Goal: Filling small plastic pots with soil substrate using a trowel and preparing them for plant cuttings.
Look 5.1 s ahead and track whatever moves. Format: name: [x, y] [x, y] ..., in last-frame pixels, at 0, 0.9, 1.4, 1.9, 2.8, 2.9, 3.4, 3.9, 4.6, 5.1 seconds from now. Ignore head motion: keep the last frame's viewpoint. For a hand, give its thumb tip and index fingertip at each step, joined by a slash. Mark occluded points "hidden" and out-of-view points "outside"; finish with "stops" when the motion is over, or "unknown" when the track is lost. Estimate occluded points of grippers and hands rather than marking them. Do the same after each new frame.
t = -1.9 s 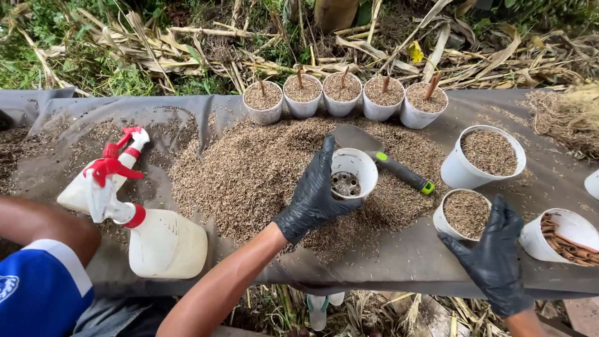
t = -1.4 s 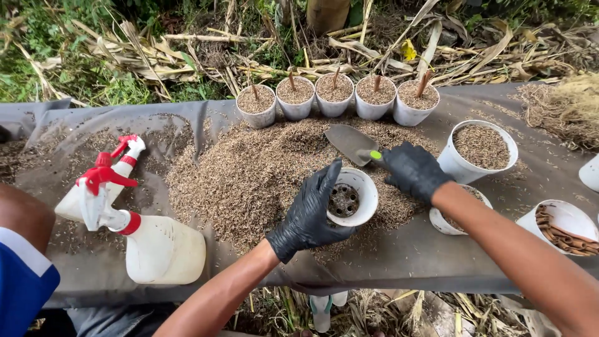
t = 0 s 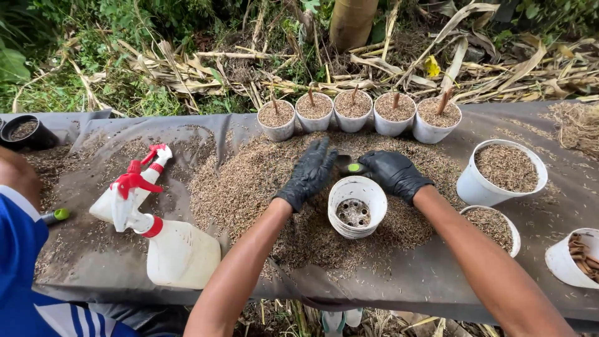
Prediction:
garden trowel with grey and green handle: [353, 168] [412, 137] [411, 144] [434, 129] [352, 157] [351, 157] [362, 148] [420, 144] [409, 140] [423, 151]
small white plastic pot: [357, 203] [359, 194] [355, 177] [352, 185] [355, 188] [355, 188] [355, 188] [354, 186] [358, 176] [354, 178]
stack of white plastic pots: [355, 231] [356, 220] [356, 202] [352, 211] [351, 215] [351, 215] [351, 215] [348, 213] [356, 207] [355, 205]
left hand: [338, 152]/[330, 137] [369, 223]/[334, 161] [370, 203]/[328, 149] [353, 209]/[312, 151] [300, 145]/[295, 152] [304, 147]/[298, 152] [307, 124]/[306, 108] [358, 220]/[322, 159] [372, 194]/[329, 141] [367, 199]/[329, 147]
right hand: [362, 177]/[359, 170] [423, 145]/[419, 134] [425, 138]/[426, 135] [450, 120]/[452, 119] [357, 164]/[358, 165] [357, 164]/[358, 165] [364, 159]/[360, 148] [425, 145]/[410, 144] [455, 126]/[464, 122] [424, 142]/[430, 138]

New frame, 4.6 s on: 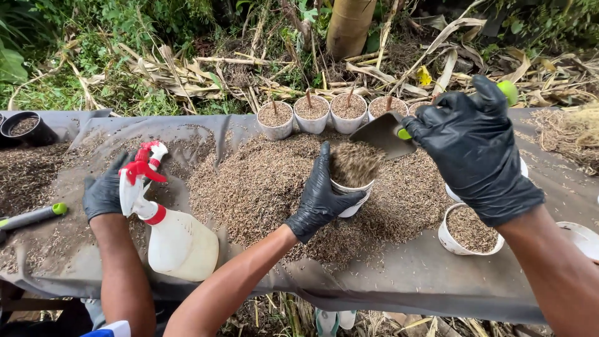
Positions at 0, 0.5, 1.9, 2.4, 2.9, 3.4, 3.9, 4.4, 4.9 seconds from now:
garden trowel with grey and green handle: [402, 134] [414, 146] [382, 137] [412, 146] [413, 138] [387, 164] [388, 172] stops
small white plastic pot: [353, 175] [350, 177] [350, 181] [352, 178] [351, 178] [358, 188] [355, 178] [355, 186] [353, 180]
left hand: [367, 191]/[326, 140] [362, 197]/[326, 145] [333, 175]/[320, 136] [364, 197]/[325, 148] [366, 195]/[327, 145] [366, 208]/[371, 173] [358, 204]/[341, 160] [358, 207]/[355, 168] [358, 206]/[339, 161]
right hand: [444, 124]/[452, 120] [416, 140]/[421, 137] [392, 145]/[390, 138] [424, 143]/[409, 137] [440, 130]/[441, 132] [385, 159]/[399, 165] [374, 168]/[382, 141] [346, 202]/[349, 157] [351, 208]/[356, 151]

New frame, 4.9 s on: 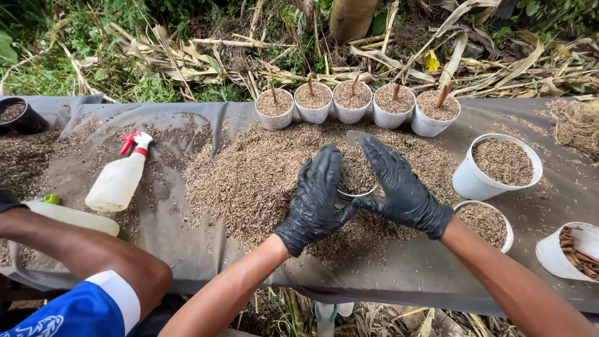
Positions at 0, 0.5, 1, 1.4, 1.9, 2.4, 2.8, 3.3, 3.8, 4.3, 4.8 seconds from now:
small white plastic pot: [483, 227] [483, 227] [483, 227] [483, 227] [483, 227] [483, 227] [495, 225] [517, 220] stops
small white plastic pot: [356, 174] [352, 170] [370, 151] [446, 179] [425, 252] [426, 254] [426, 254] [426, 254] [438, 247] [457, 241] [468, 243]
small white plastic pot: hidden hidden [346, 180] [352, 176] [356, 176] [358, 176] [357, 177] [357, 177] [356, 177] [356, 177] [349, 176]
left hand: [360, 201]/[341, 154] [361, 200]/[321, 146] [363, 197]/[324, 140] [360, 202]/[327, 149] [366, 213]/[338, 153] [367, 217]/[346, 157] [363, 217]/[346, 159] [363, 215]/[346, 157] [362, 214]/[345, 156] [358, 207]/[339, 156] [367, 204]/[327, 145]
right hand: [352, 202]/[359, 142] [342, 203]/[349, 134] [359, 182]/[379, 104] [439, 220]/[466, 133] [414, 285]/[433, 222] [470, 260]/[485, 196] [481, 245]/[504, 204] [423, 294]/[436, 219] [431, 270]/[422, 223] [451, 261]/[447, 208] [337, 212]/[336, 149]

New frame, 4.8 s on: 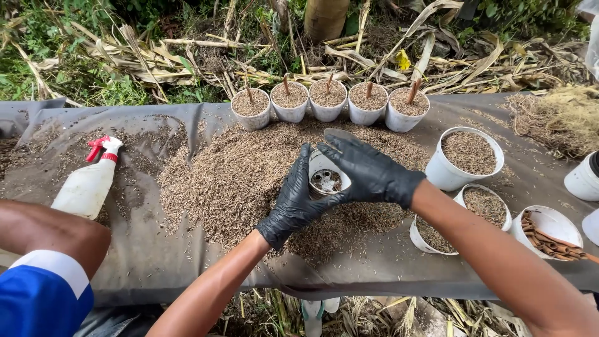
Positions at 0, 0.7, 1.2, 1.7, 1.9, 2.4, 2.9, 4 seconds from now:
garden trowel with grey and green handle: [339, 134] [339, 134] [339, 134] [339, 134] [339, 134] [370, 163] [370, 165] [378, 146]
small white plastic pot: [328, 173] [339, 147] [378, 137] [357, 197] [348, 210] [345, 213] [350, 205] [338, 181]
stack of white plastic pots: [325, 196] [331, 184] [323, 151] [325, 155] [325, 155] [325, 155] [325, 155] [335, 207]
left hand: [347, 199]/[306, 143] [342, 205]/[309, 145] [336, 174]/[299, 126] [356, 226]/[332, 155] [358, 238]/[344, 170] [343, 237]/[332, 182] [354, 234]/[340, 169] [347, 204]/[320, 149]
right hand: [319, 209]/[315, 147] [326, 176]/[330, 118] [374, 167]/[387, 101] [350, 224]/[351, 166] [336, 241]/[338, 180] [367, 199]/[377, 179] [378, 182]/[387, 178] [400, 153]/[410, 153]

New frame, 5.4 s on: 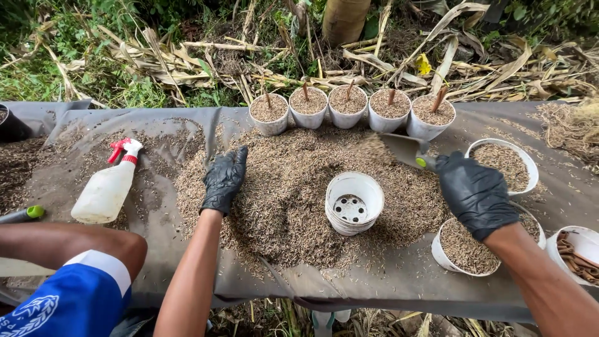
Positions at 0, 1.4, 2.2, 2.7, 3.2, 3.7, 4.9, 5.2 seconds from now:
garden trowel with grey and green handle: [417, 159] [346, 161] [381, 142] [419, 143] [417, 168] [432, 126] [359, 151] [393, 137]
small white plastic pot: [354, 199] [354, 199] [354, 199] [347, 185] [356, 185] [354, 194] stops
stack of white plastic pots: [350, 227] [350, 227] [350, 227] [349, 217] [354, 215] [350, 224] stops
left hand: [244, 146]/[238, 145] [315, 149]/[304, 132] [352, 221]/[315, 148] [358, 211]/[315, 155] [366, 218]/[324, 159] [342, 218]/[306, 150] [305, 137]/[303, 117] [314, 164]/[305, 133]
right hand: [440, 166]/[450, 175] [360, 169]/[357, 164] [398, 159]/[391, 141] [440, 155]/[427, 137] [421, 153]/[422, 156] [477, 110]/[485, 122] [378, 166]/[374, 155] [416, 146]/[405, 130]

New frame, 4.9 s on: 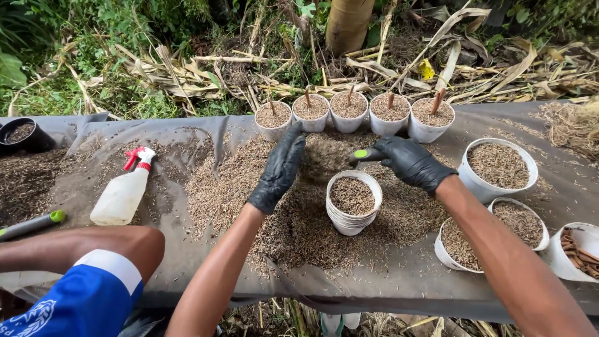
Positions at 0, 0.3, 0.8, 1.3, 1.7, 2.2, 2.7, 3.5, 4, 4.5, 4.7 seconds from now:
garden trowel with grey and green handle: [358, 154] [390, 140] [422, 151] [428, 145] [421, 164] [430, 161] [395, 168] [371, 166] stops
left hand: [306, 142]/[304, 124] [314, 167]/[306, 138] [338, 207]/[324, 158] [340, 208]/[323, 158] [357, 223]/[329, 163] [350, 216]/[331, 167] [375, 212]/[339, 157] [380, 213]/[347, 162] [369, 221]/[363, 181] [359, 228]/[358, 185] [360, 228]/[358, 186]
right hand: [378, 170]/[375, 159] [414, 149]/[404, 133] [467, 142]/[444, 128] [458, 130]/[464, 126] [474, 153]/[450, 141] [473, 154]/[463, 136] [425, 167]/[424, 168] [385, 219]/[372, 176] [383, 221]/[365, 182] [368, 233]/[361, 192] [362, 237]/[358, 198]

